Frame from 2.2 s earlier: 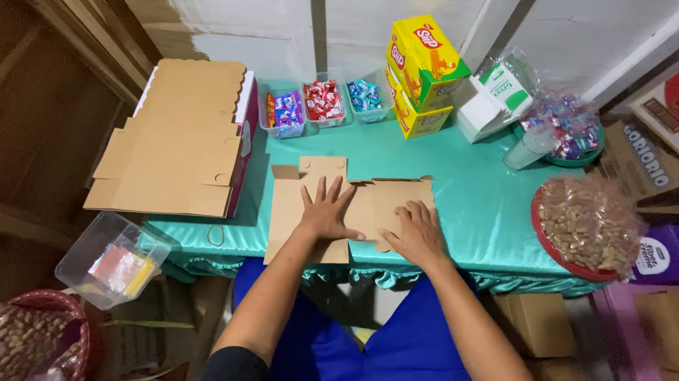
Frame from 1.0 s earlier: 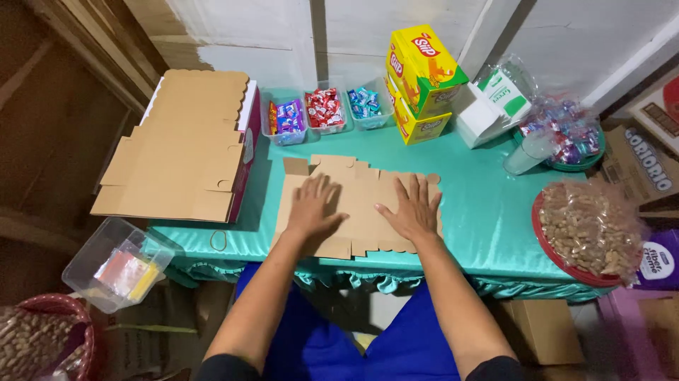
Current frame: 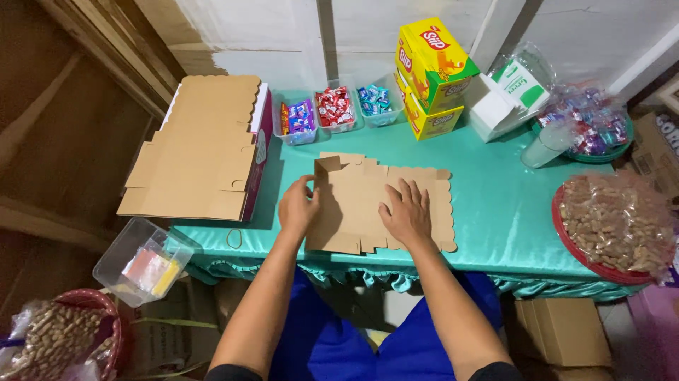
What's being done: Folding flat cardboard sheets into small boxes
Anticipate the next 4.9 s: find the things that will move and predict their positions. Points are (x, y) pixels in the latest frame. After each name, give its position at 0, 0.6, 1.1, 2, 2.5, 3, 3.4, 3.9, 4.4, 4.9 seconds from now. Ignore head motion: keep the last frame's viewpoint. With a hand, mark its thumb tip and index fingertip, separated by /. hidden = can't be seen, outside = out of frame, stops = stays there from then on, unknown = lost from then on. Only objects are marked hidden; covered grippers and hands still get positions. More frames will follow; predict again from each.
brown cardboard box blank with scalloped edge: (371, 205) (373, 204) (372, 207) (375, 205) (386, 208) (391, 204) (388, 204) (393, 203) stops
left hand: (314, 193)/(312, 180) (315, 187)/(315, 170) (342, 181)/(328, 155) (361, 194)/(340, 176) (309, 224)/(323, 199) (315, 243)/(322, 236) (310, 239)/(316, 231) (328, 229)/(324, 232) (337, 227)/(337, 232) (335, 228)/(334, 229)
right hand: (382, 205)/(388, 187) (383, 204)/(389, 187) (381, 205)/(388, 188) (382, 205)/(389, 186) (390, 207)/(397, 187) (341, 274)/(340, 248) (344, 229)/(343, 230) (347, 217)/(345, 218) (341, 216)/(343, 218) (342, 216)/(340, 220)

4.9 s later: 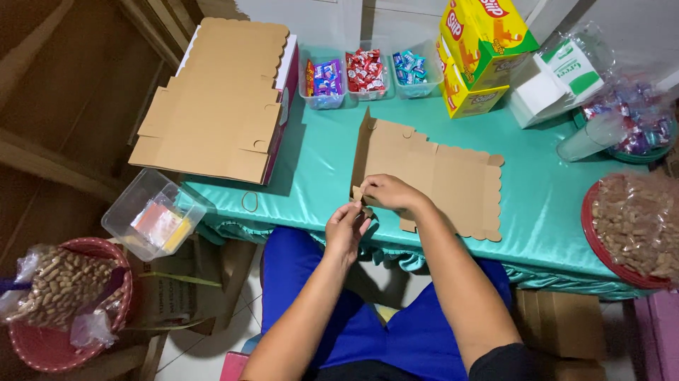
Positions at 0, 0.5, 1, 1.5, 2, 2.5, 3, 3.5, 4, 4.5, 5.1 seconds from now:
left hand: (358, 203)/(356, 204) (358, 201)/(356, 202) (355, 205)/(354, 206) (351, 176)/(348, 177) (349, 179)/(349, 182) (350, 180)/(348, 182) (351, 183)/(350, 183) (348, 183)/(349, 185) (348, 189)/(349, 190) stops
right hand: (366, 192)/(362, 195) (357, 194)/(354, 197) (354, 201)/(357, 201) (353, 173)/(355, 176) (352, 178)/(355, 178) (355, 175)/(354, 178) (351, 180)/(353, 180) (351, 181)/(351, 182) (349, 187)/(352, 185) stops

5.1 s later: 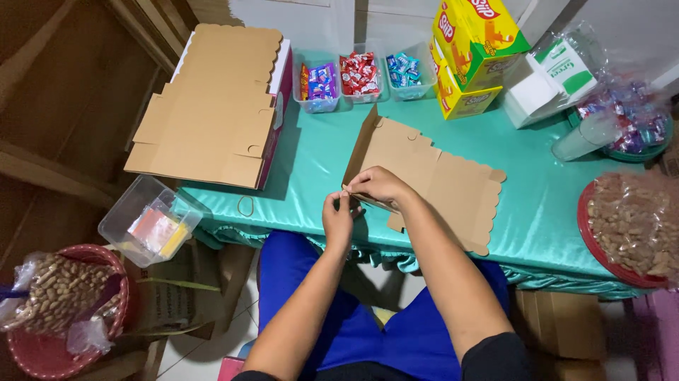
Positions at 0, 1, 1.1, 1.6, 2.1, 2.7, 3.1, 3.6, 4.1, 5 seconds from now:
brown cardboard box blank with scalloped edge: (422, 182) (415, 186) (416, 185) (416, 184) (411, 191) (412, 199) (405, 188) (402, 183) (395, 181) (396, 175)
left hand: (344, 192)/(347, 195) (346, 197)/(343, 194) (348, 200)/(345, 196) (351, 199)/(345, 197) (351, 195)/(341, 185) (331, 193)/(332, 175) (330, 205)/(334, 186) (345, 220)/(337, 204) (348, 234)/(347, 228) (374, 236)/(376, 238)
right hand: (348, 192)/(348, 190) (366, 197)/(366, 200) (367, 197)/(367, 200) (366, 202)/(366, 206) (374, 231)/(376, 236) (372, 230)/(375, 208) (387, 235)/(374, 205) (377, 210)/(385, 212) (371, 224)/(378, 231) (395, 232)/(399, 234)

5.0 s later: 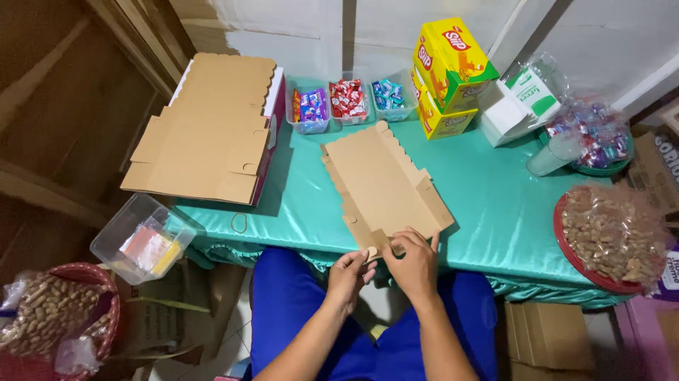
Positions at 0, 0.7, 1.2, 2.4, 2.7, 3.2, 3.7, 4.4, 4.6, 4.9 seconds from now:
left hand: (367, 252)/(368, 254) (383, 253)/(384, 251) (378, 253)/(385, 253) (374, 254)/(377, 257) (373, 255)/(379, 256) (366, 253)/(368, 256) (357, 251)/(353, 254) (353, 249)/(352, 251) (347, 249)/(347, 249) (345, 248)/(346, 249)
right hand: (386, 247)/(391, 249) (387, 248)/(391, 249) (386, 249)/(390, 252) (379, 253)/(384, 255) (384, 249)/(386, 253) (378, 253)/(378, 253) (367, 250)/(364, 252) (358, 247)/(359, 251) (355, 244)/(358, 249) (352, 251)/(357, 254)

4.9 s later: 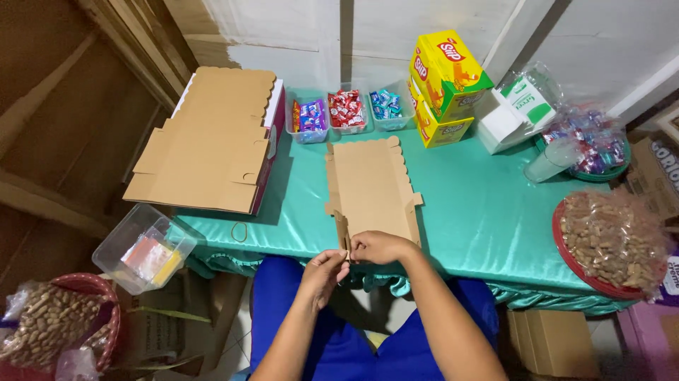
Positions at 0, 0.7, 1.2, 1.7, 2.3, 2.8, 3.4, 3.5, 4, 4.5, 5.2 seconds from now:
left hand: (344, 253)/(345, 254) (340, 250)/(341, 253) (337, 255)/(330, 261) (329, 252)/(322, 252) (346, 262)/(339, 265) (352, 229)/(326, 198) (354, 231)/(346, 199) (353, 231)/(344, 201) (354, 228)/(339, 211) (351, 223)/(341, 213) (341, 219)/(342, 215)
right hand: (352, 255)/(357, 258) (346, 253)/(346, 257) (345, 253)/(343, 255) (355, 257)/(354, 252) (365, 244)/(364, 231) (367, 240)/(366, 218) (348, 196)/(354, 193) (347, 197)/(351, 197) (349, 208)/(350, 208) (352, 216)/(349, 214) (355, 216)/(352, 215)

